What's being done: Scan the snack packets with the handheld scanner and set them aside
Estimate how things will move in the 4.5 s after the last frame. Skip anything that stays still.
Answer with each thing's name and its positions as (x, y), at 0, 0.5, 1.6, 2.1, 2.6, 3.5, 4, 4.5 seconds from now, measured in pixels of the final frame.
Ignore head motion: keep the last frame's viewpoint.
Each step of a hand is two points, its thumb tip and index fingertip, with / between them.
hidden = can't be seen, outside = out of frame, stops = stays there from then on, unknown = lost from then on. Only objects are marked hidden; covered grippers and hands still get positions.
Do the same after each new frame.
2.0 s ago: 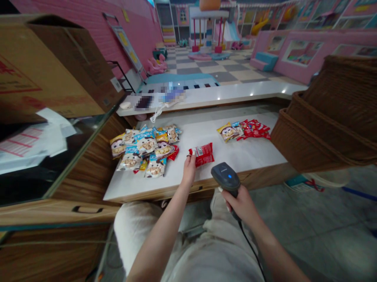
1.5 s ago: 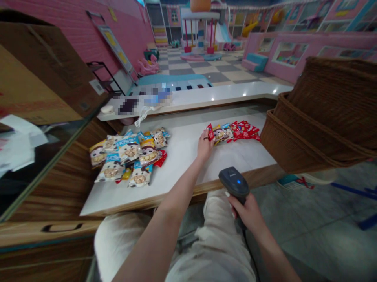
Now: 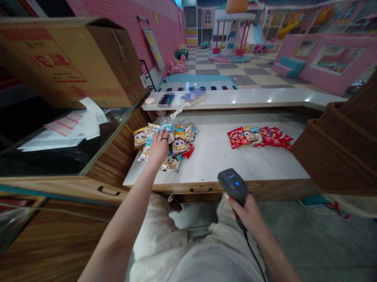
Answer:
handheld barcode scanner: (236, 183) (232, 184) (224, 180) (235, 181) (253, 182) (247, 183) (231, 183) (231, 183)
blue snack packet: (166, 133) hidden (209, 158) (213, 147) (233, 135) (241, 135) stops
yellow snack packet: (180, 144) (180, 144) (180, 144) (180, 144) (180, 144) (180, 144) (178, 141) (192, 143)

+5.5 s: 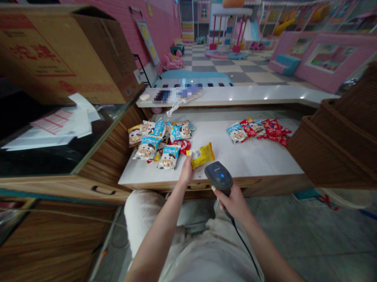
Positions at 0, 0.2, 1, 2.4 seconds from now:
handheld barcode scanner: (219, 176) (219, 176) (243, 179) (228, 180)
yellow snack packet: (201, 156) (201, 156) (224, 132) (233, 128)
left hand: (192, 151)/(197, 152) (193, 152)/(198, 152) (224, 135)/(222, 130) (177, 161)/(172, 148)
right hand: (211, 189)/(220, 198) (211, 189)/(220, 200) (234, 190)/(241, 200) (221, 193)/(229, 205)

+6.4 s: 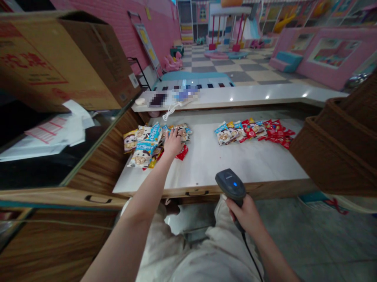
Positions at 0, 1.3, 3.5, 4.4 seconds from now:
handheld barcode scanner: (230, 185) (225, 183) (276, 191) (236, 188)
blue snack packet: (177, 134) (198, 164) (284, 155) (284, 155)
left hand: (183, 143)/(183, 133) (202, 164)/(196, 159) (269, 146)/(268, 142) (184, 154)/(183, 145)
right hand: (222, 196)/(231, 211) (216, 195)/(224, 204) (261, 201)/(268, 217) (223, 201)/(235, 214)

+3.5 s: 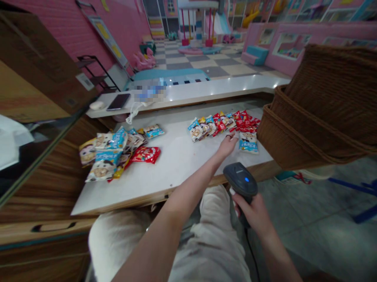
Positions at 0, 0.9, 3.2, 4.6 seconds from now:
handheld barcode scanner: (240, 180) (204, 185) hidden (204, 184)
red snack packet: (146, 155) (148, 152) (192, 151) (233, 146)
left hand: (238, 137)/(237, 133) (155, 158)/(153, 149) (199, 151)/(195, 145) (136, 167)/(129, 155)
right hand: (228, 192)/(236, 206) (192, 200)/(206, 210) unknown

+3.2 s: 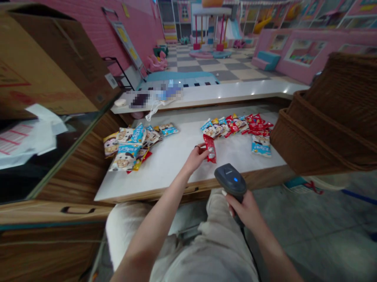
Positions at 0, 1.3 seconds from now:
red snack packet: (210, 148) (250, 146)
left hand: (213, 149)/(209, 144) (154, 160)/(147, 149)

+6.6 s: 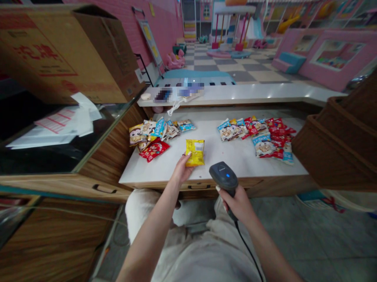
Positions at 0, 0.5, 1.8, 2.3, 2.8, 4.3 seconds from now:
handheld barcode scanner: (224, 176) (223, 174) (260, 181) (254, 180) (231, 178) (207, 178)
yellow snack packet: (195, 153) (198, 154) hidden (253, 145) stops
red snack packet: (154, 150) (154, 150) (154, 150) (154, 150) (156, 147) (188, 151)
right hand: (215, 188)/(223, 198) (213, 185)/(222, 194) (247, 190)/(254, 205) (242, 190)/(247, 201) (221, 189)/(228, 202) (200, 191)/(208, 196)

